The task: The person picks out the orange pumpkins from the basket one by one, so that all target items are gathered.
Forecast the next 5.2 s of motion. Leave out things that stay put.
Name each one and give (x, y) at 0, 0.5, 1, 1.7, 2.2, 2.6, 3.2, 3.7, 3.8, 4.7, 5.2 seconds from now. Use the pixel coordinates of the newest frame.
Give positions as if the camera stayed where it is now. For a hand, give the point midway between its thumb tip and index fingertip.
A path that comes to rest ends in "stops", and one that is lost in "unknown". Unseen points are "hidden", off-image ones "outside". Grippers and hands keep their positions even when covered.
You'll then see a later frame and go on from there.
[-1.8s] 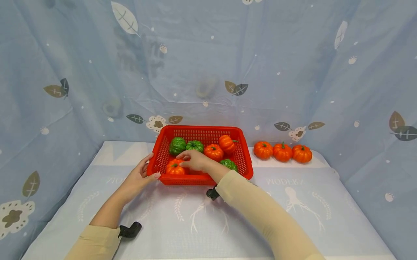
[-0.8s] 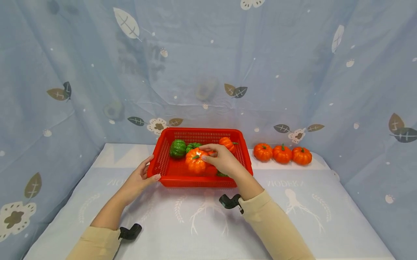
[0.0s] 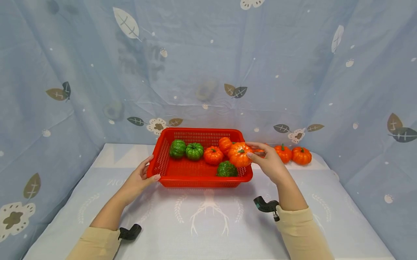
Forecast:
orange toy pumpkin: (240, 155) (253, 154) (263, 162) (265, 168) (266, 169) (267, 168) stops
right hand: (244, 149) (263, 149) (269, 156) (271, 162) (272, 163) (273, 162) (275, 158) (260, 147) (253, 145) (226, 140) (229, 139)

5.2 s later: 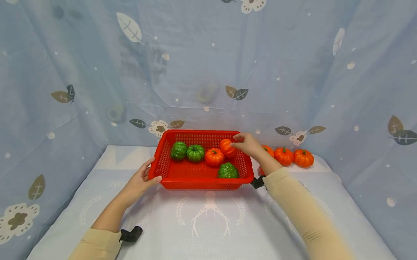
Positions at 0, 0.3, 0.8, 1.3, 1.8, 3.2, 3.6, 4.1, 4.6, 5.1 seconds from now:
orange toy pumpkin with long stem: (228, 148) (228, 148) (227, 148) (227, 148) (227, 148) (228, 142) (239, 143) (271, 154) (295, 165) (297, 168)
right hand: (230, 141) (231, 137) (223, 137) (224, 143) (224, 144) (226, 139) (239, 139) (272, 151) (293, 162) (295, 166)

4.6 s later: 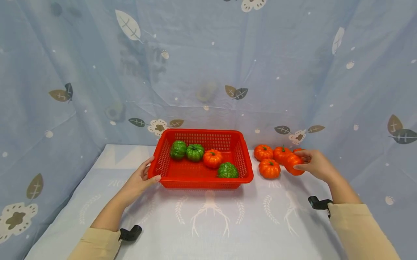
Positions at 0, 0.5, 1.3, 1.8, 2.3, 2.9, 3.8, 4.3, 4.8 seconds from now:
orange toy pumpkin with long stem: (295, 164) (297, 167) (294, 171) stops
right hand: (293, 161) (295, 166) (292, 166) (291, 170) (289, 169) (290, 168) (258, 146) (228, 132) (217, 142)

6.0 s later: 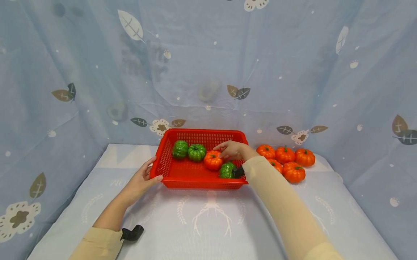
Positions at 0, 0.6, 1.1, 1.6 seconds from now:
orange toy pumpkin: (213, 160) (216, 147) (239, 141) (278, 149)
right hand: (214, 154) (217, 141) (241, 135) (280, 143)

